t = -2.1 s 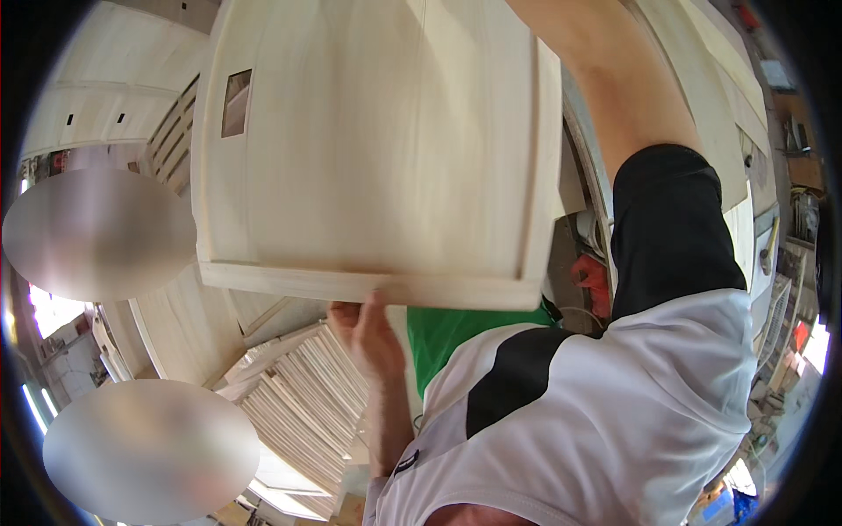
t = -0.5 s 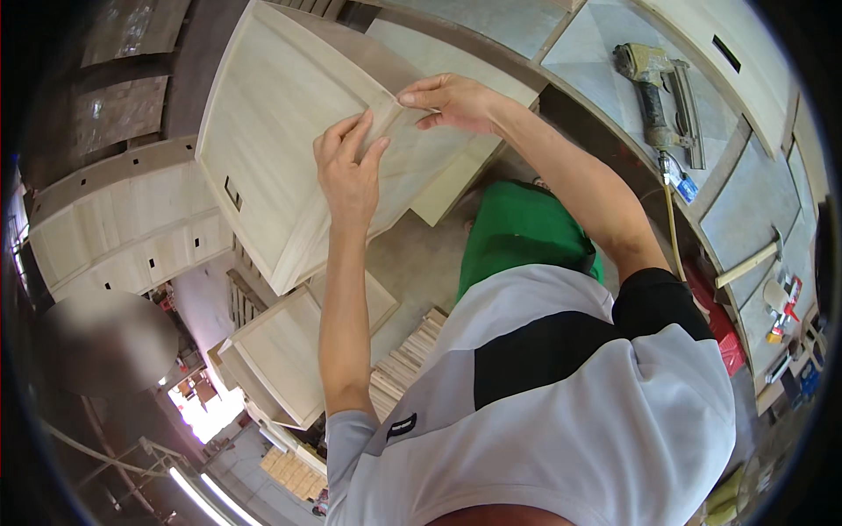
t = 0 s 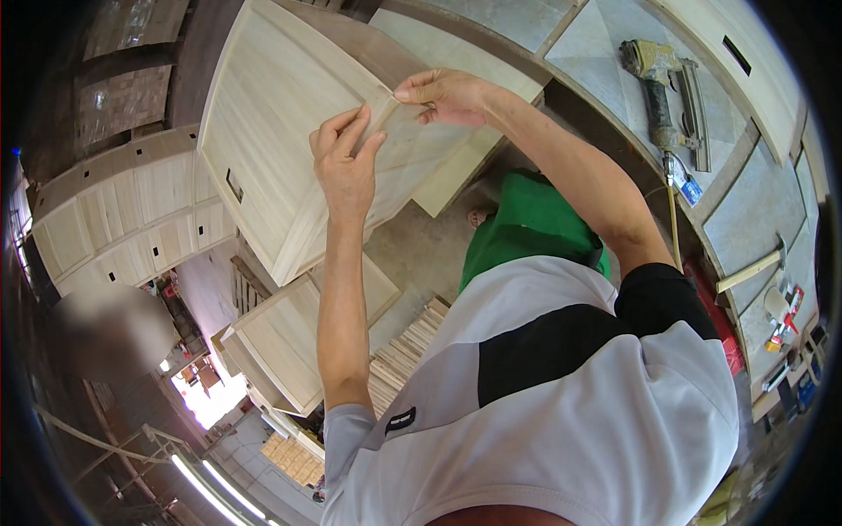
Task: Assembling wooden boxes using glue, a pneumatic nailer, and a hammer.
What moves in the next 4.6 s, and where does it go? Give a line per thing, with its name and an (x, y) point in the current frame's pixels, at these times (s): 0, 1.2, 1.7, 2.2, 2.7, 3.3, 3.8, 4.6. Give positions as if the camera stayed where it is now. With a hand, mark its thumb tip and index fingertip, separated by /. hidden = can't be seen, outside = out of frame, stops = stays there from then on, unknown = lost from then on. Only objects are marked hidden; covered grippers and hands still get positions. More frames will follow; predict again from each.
light wooden box with handle slot: (320, 138) (319, 135) (322, 133) (324, 122) (334, 121) (296, 175) (303, 179) (303, 181)
yellow pneumatic nailer: (663, 92) (663, 92) (663, 92) (663, 92) (663, 92) (661, 67) (429, 123) (377, 149)
left hand: (384, 137)/(369, 110) (383, 140)/(370, 110) (382, 140)/(369, 109) (378, 139)/(368, 110) (377, 139)/(368, 111) (385, 128)/(374, 104) (390, 121)/(382, 97) (400, 115)/(389, 100)
right hand: (398, 94)/(395, 103) (401, 91)/(394, 99) (399, 93)/(396, 103) (393, 91)/(393, 100) (487, 76)/(485, 64) (660, 78)/(676, 73) (442, 93)/(488, 78) (382, 120)/(436, 112)

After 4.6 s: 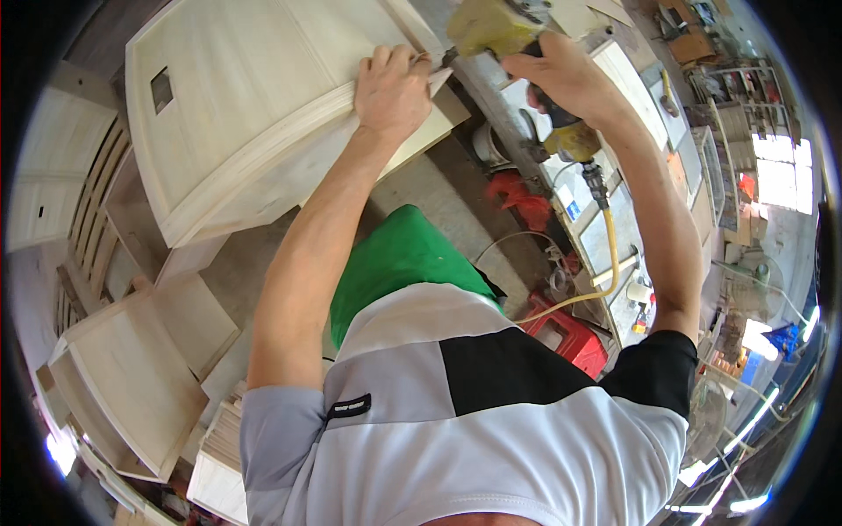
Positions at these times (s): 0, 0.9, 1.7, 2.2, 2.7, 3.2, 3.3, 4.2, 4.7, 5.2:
light wooden box with handle slot: (270, 105) (218, 144) (185, 178) (175, 177) (196, 173) (206, 154) (209, 147) (209, 154) (224, 135) (226, 133)
yellow pneumatic nailer: (526, 72) (466, 98) (139, 273) (148, 266) (205, 213) (292, 161) (312, 143) (318, 155) (420, 103) (424, 99)
left hand: (426, 80)/(426, 64) (198, 233)/(184, 193) (197, 226)/(186, 198) (197, 227)/(187, 200) (197, 230)/(186, 194) (194, 231)/(183, 196) stops
right hand: (509, 62)/(525, 80) (465, 79)/(484, 80) (154, 267)/(177, 249) (164, 260)/(185, 243) (219, 204)/(252, 193) (303, 146)/(338, 143) (321, 135)/(356, 134) (324, 130)/(359, 131) (422, 79)/(447, 91) (425, 81)/(449, 91)

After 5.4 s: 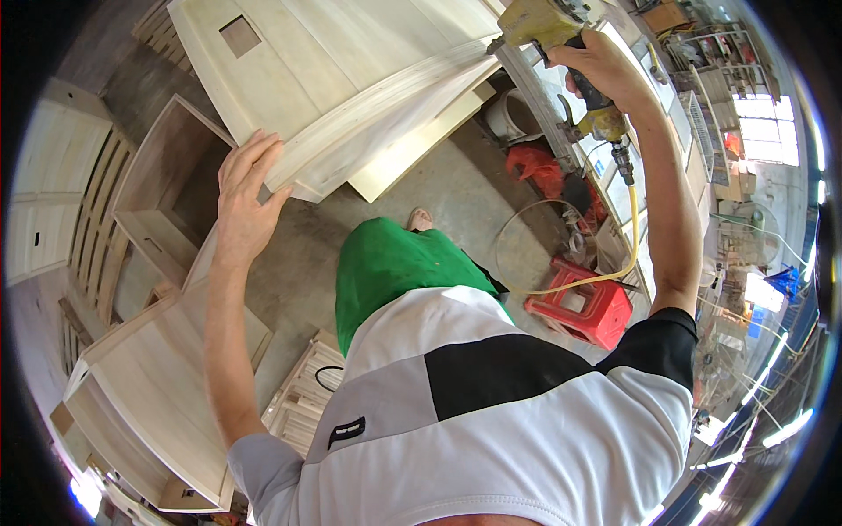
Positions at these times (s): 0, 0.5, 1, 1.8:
light wooden box with handle slot: (341, 72) (337, 60) (348, 25) (341, 36)
yellow pneumatic nailer: (555, 60) (559, 58) (607, 93) (577, 104)
right hand: (551, 51)/(558, 57) (547, 52)/(556, 54) (604, 88)/(608, 97) (575, 109)/(587, 103)

